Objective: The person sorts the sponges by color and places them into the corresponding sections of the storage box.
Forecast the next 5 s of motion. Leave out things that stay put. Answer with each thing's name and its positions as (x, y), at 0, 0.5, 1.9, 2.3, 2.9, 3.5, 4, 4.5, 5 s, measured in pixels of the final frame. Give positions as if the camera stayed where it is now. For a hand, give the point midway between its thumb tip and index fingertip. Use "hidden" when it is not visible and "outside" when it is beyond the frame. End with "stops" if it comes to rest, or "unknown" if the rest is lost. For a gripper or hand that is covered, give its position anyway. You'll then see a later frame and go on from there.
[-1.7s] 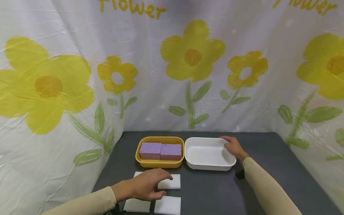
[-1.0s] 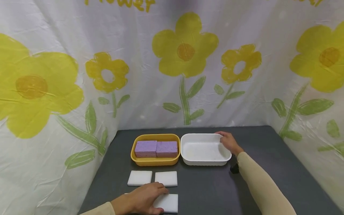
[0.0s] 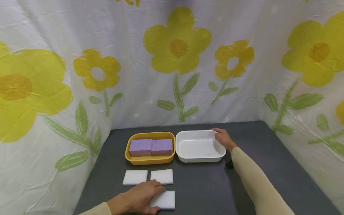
white sponge: (163, 200) (173, 180) (196, 146) (201, 144) (206, 145) stops
left hand: (161, 198) (169, 179) (192, 146) (196, 144) (200, 144) (202, 145) (203, 144) stops

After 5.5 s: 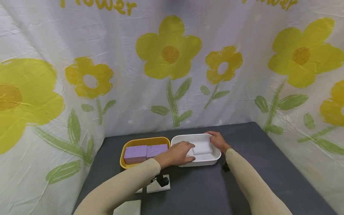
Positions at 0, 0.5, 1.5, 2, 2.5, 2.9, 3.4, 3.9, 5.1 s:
white sponge: (157, 185) (157, 185) (157, 185) (159, 183) (160, 182) (162, 181) (170, 177) (178, 161) (205, 144)
left hand: (192, 152) (185, 160) (163, 175) (159, 181) (158, 183) (160, 181) (167, 177) (170, 162) (196, 145)

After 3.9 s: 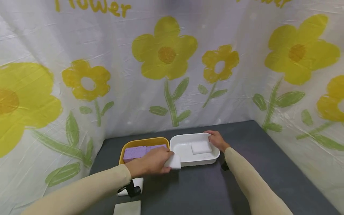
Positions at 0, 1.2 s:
white sponge: (172, 161) (200, 144)
left hand: (169, 162) (195, 144)

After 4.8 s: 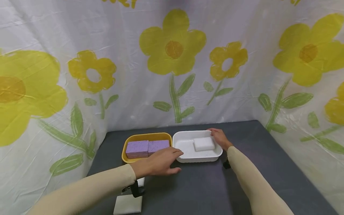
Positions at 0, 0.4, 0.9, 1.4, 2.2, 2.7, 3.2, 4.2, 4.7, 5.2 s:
white sponge: (128, 204) (128, 204) (128, 204) (128, 204) (130, 204) hidden hidden (167, 159) (181, 148) (186, 146)
left hand: (179, 161) (166, 173) (134, 199) (127, 202) (126, 206) unknown

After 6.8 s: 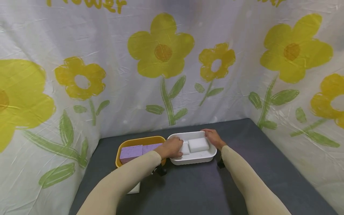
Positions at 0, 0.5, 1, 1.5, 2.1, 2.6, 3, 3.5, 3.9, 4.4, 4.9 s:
white sponge: (134, 189) (134, 189) (134, 189) (134, 189) (134, 189) (130, 186) (130, 186) (130, 186) (133, 186) (142, 186) (147, 180)
left hand: (179, 149) (175, 147) (166, 154) (157, 167) (135, 185) (126, 185) (126, 189) (127, 188) (130, 188) (137, 188) (143, 181)

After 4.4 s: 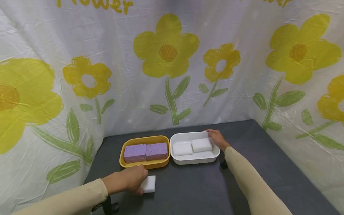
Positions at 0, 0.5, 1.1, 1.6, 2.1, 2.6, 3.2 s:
white sponge: (146, 184) (152, 177) (167, 152) (184, 142) (185, 143) (185, 145) hidden
left hand: (140, 186) (146, 179) (162, 155) (177, 145) (181, 145) (180, 146) unknown

